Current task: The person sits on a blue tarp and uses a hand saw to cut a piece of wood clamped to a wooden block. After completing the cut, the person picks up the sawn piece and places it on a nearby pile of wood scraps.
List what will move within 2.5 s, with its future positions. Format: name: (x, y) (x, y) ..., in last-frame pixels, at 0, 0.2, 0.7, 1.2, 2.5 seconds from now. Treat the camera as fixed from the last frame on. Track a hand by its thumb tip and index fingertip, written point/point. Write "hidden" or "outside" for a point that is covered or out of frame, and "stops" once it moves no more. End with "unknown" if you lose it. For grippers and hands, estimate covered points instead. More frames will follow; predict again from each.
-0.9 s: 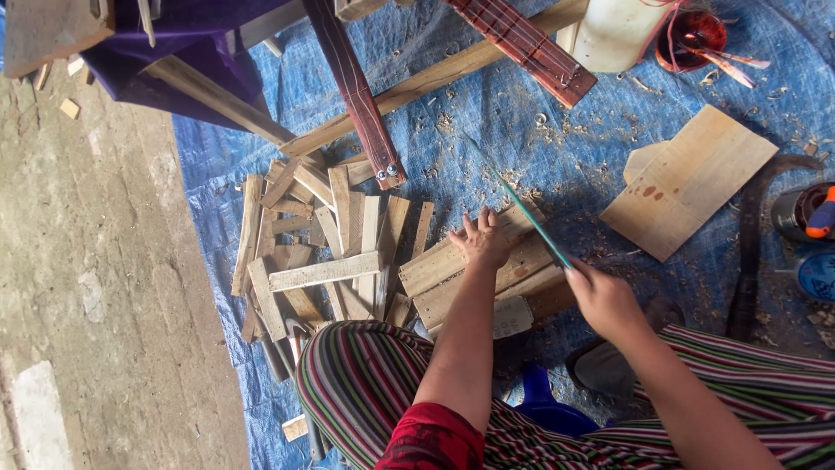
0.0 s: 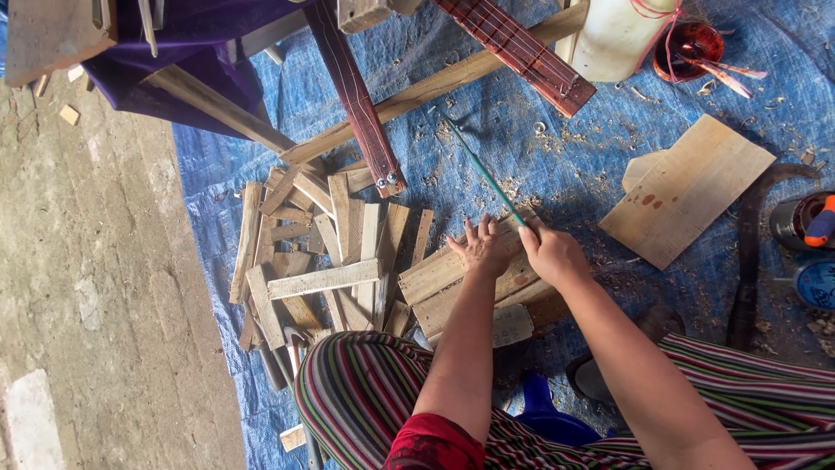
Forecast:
teal-framed hand saw: (484, 171) (494, 184) (564, 274) (499, 177) (491, 205)
right hand: (524, 229)/(526, 235) (542, 255)/(540, 245) (632, 368)/(620, 344) (545, 237)/(544, 234) (537, 269)/(537, 254)

